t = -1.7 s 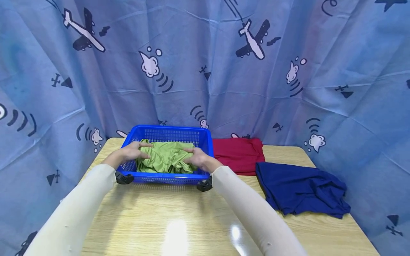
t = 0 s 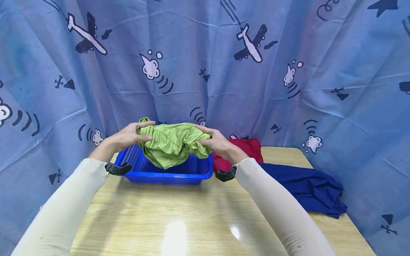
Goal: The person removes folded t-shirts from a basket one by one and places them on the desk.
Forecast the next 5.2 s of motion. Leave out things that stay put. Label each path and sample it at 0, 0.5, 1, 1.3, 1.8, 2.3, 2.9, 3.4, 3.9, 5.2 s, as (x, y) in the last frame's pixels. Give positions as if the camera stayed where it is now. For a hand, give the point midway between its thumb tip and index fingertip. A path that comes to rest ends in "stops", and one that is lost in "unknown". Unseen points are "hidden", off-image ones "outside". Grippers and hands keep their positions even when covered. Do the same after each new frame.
light green t-shirt: (173, 143) (179, 141) (190, 139) (195, 138) (205, 142) (214, 143) (227, 147) (238, 152) (245, 162) (249, 181)
left hand: (161, 130) (167, 127) (176, 125) (182, 125) (190, 128) (199, 131) (211, 135) (220, 142) (228, 152) (234, 175)
right hand: (203, 134) (210, 131) (221, 129) (228, 127) (238, 129) (247, 131) (260, 133) (269, 138) (275, 150) (274, 170)

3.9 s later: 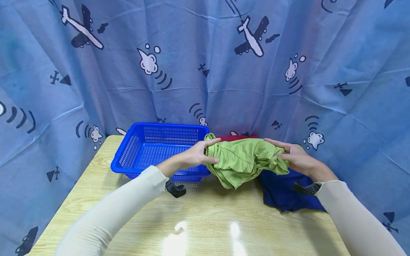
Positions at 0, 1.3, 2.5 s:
light green t-shirt: (245, 160) (249, 178) (245, 189)
left hand: (227, 150) (234, 172) (222, 184)
right hand: (275, 147) (274, 167) (272, 187)

